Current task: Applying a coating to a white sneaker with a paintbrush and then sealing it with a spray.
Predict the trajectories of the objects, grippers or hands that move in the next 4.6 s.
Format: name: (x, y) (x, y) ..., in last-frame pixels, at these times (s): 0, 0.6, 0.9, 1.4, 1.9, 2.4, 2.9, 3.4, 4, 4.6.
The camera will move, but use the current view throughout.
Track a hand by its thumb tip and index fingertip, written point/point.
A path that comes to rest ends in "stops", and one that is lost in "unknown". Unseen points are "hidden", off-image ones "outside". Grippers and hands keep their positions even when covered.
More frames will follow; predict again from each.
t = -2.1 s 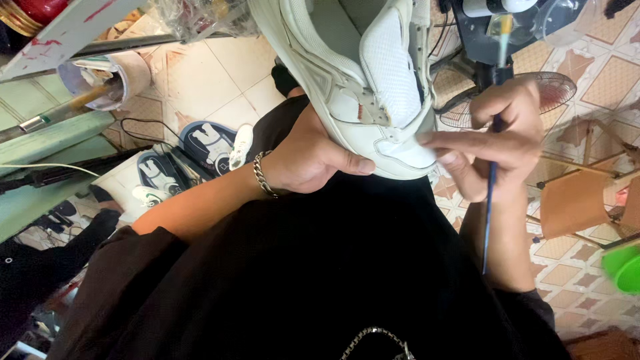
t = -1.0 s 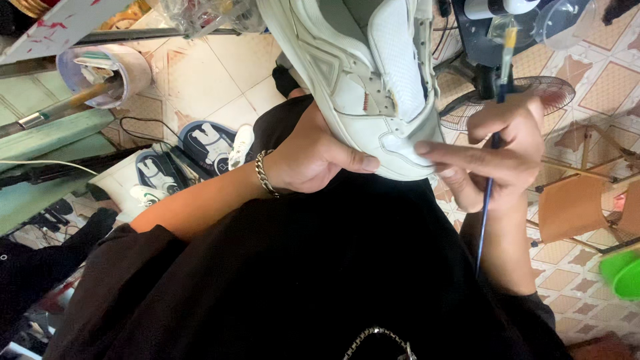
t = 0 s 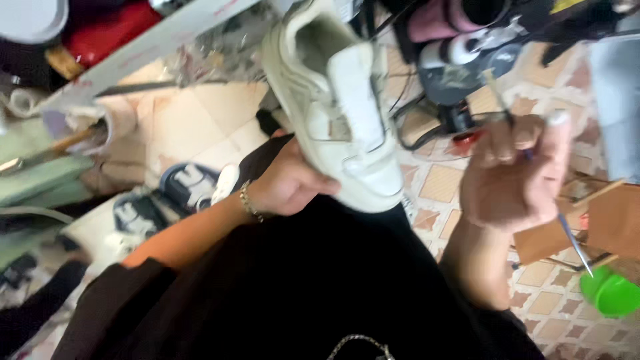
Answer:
white sneaker: (335, 108) (325, 118) (308, 117) (301, 117) (325, 107) (372, 95) (386, 110) (379, 108) (375, 106) (371, 109)
blue-handled paintbrush: (535, 170) outside hidden outside outside (543, 187) (519, 240) (515, 228) (516, 226) (511, 232)
left hand: (336, 190)/(344, 134) (278, 117)/(314, 98) (250, 105)/(310, 106) (247, 109)/(299, 110) (286, 123)/(315, 110) (348, 166)/(355, 107) (363, 183)/(363, 123) (357, 182)/(359, 125) (356, 185)/(364, 145) (354, 188)/(362, 146)
right hand: (529, 173)/(550, 122) outside unknown

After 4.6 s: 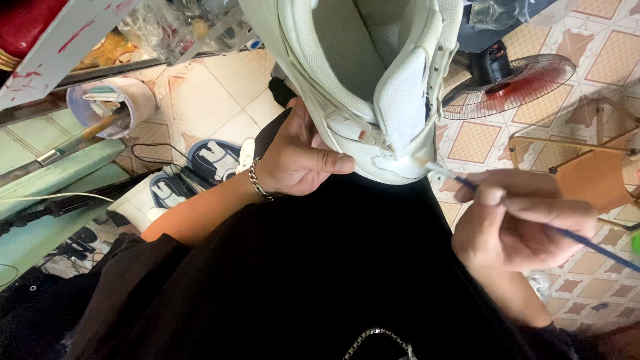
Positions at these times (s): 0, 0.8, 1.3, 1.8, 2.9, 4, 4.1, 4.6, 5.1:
white sneaker: (362, 76) (355, 78) (350, 79) (345, 78) (341, 80) (345, 71) (347, 70) (346, 64) (348, 61)
blue-handled paintbrush: (527, 213) (518, 209) (530, 195) (519, 199) (532, 187) (474, 211) (476, 213) (483, 214) (474, 216)
left hand: (348, 168)/(356, 120) (343, 169)/(343, 111) (335, 170)/(326, 99) (333, 169)/(327, 93) (324, 168)/(327, 104) (329, 154)/(333, 88) (332, 153)/(334, 86) (333, 150)/(333, 81) (334, 146)/(342, 83)
right hand: (489, 189)/(523, 207) (474, 188)/(511, 201) (489, 166)/(523, 188) (472, 172)/(508, 192) (495, 161)/(527, 181) (455, 158)/(489, 103) (455, 166)/(488, 110) (466, 165)/(499, 114) (458, 170)/(471, 123)

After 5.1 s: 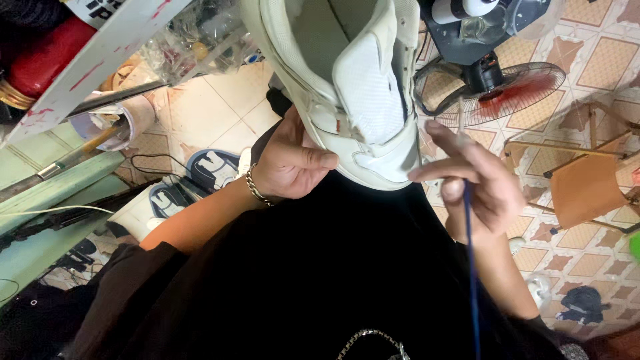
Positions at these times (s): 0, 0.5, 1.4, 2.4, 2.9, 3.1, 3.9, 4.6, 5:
white sneaker: (346, 82) (353, 78) (350, 102) (373, 164) (279, 182) (267, 189) (317, 144) (355, 157) (357, 157)
blue-handled paintbrush: (469, 230) (455, 222) (571, 188) outside hidden hidden (596, 13) (540, 217) (547, 206)
left hand: (335, 163)/(341, 102) (341, 161)/(340, 97) (380, 185)/(378, 121) (325, 174)/(363, 83) (219, 202)/(301, 89) (204, 211)/(297, 90) (288, 166)/(306, 84) (336, 191)/(346, 85) (341, 195)/(340, 79)
right hand: (453, 186)/(464, 142) (445, 173)/(467, 126) (550, 132)/(571, 91) outside unknown

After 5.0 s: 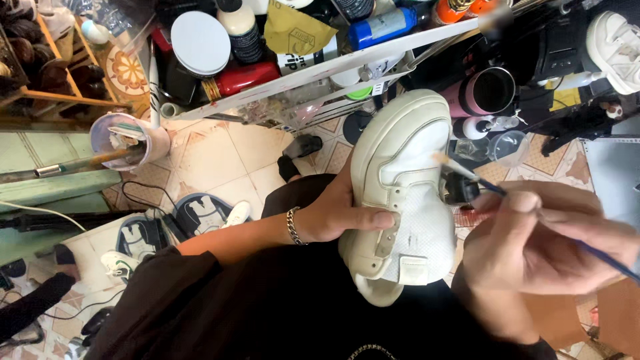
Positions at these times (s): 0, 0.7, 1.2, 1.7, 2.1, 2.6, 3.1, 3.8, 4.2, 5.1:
blue-handled paintbrush: (540, 218) (510, 243) (512, 241) (507, 234) (516, 234) (518, 225) (532, 207) (529, 218) (531, 229) (515, 241)
left hand: (388, 218)/(394, 145) (389, 221)/(389, 134) (387, 219)/(388, 134) (388, 220)/(387, 135) (388, 222)/(388, 137) (385, 221)/(384, 134) (373, 215)/(383, 148) (365, 209)/(383, 156) (359, 210)/(380, 153) (360, 218)/(383, 165)
right hand: (526, 187)/(556, 220) (471, 206)/(522, 233) (483, 186)/(452, 224) (489, 196)/(501, 222) (505, 184)/(496, 200) (502, 191)/(505, 226) (519, 188)/(551, 214) (489, 196)/(529, 215) (501, 184)/(530, 216) (483, 199)/(515, 230)

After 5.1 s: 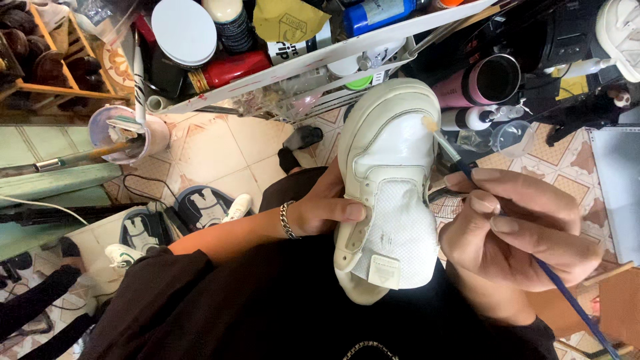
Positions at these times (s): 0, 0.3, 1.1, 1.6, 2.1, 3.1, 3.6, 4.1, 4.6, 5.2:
white sneaker: (387, 189) (387, 189) (394, 187) (402, 185) (422, 189) (430, 190) (431, 188) (427, 187) (419, 187) (421, 188)
blue-handled paintbrush: (520, 238) (524, 243) (547, 222) (560, 221) (581, 243) (591, 236) (590, 242) (586, 248) (596, 228) (587, 85)
left hand: (358, 212)/(383, 157) (361, 210)/(381, 157) (369, 203)/(386, 152) (377, 198)/(399, 154) (398, 198)/(427, 155) (413, 204)/(418, 152) (416, 204)/(427, 156) (413, 202)/(424, 149) (407, 201)/(414, 148) (418, 198)/(418, 135)
right hand: (486, 194)/(520, 227) (491, 198)/(528, 230) (519, 192)/(556, 215) (524, 191)/(562, 219) (533, 210)/(562, 231) (544, 204)/(571, 228) (543, 206)/(572, 232) (533, 208)/(570, 236) (571, 203)/(595, 223) (451, 127)/(545, 111)

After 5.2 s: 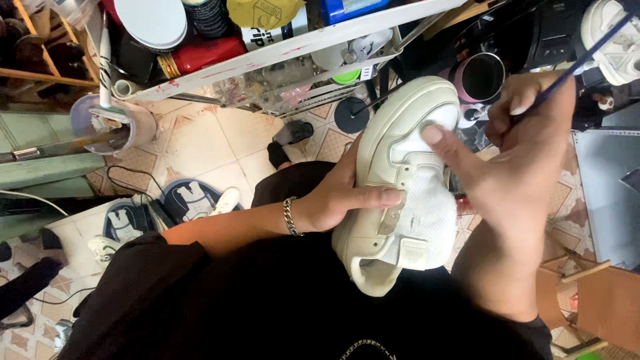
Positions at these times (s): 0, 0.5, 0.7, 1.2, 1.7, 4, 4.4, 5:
white sneaker: (398, 185) (384, 181) (369, 178) (335, 176) (358, 180) (373, 179) (365, 179) (362, 178)
blue-handled paintbrush: (555, 85) (569, 112) (504, 69) (449, 63) (590, 129) (496, 223) (513, 211) (494, 194)
left hand: (394, 195)/(397, 132) (370, 191)/(380, 138) (350, 184)/(367, 141) (320, 182)/(326, 133) (335, 188)/(366, 145) (366, 213)/(377, 148) (361, 213)/(374, 144) (354, 207)/(369, 156)
right hand: (426, 125)/(515, 110) (539, 95)/(573, 109) (478, 42)/(512, 39) (460, 38)/(469, 38) (601, 134)/(597, 113) (474, 203)/(465, 197) (507, 233)/(475, 200) (482, 175)/(491, 191)

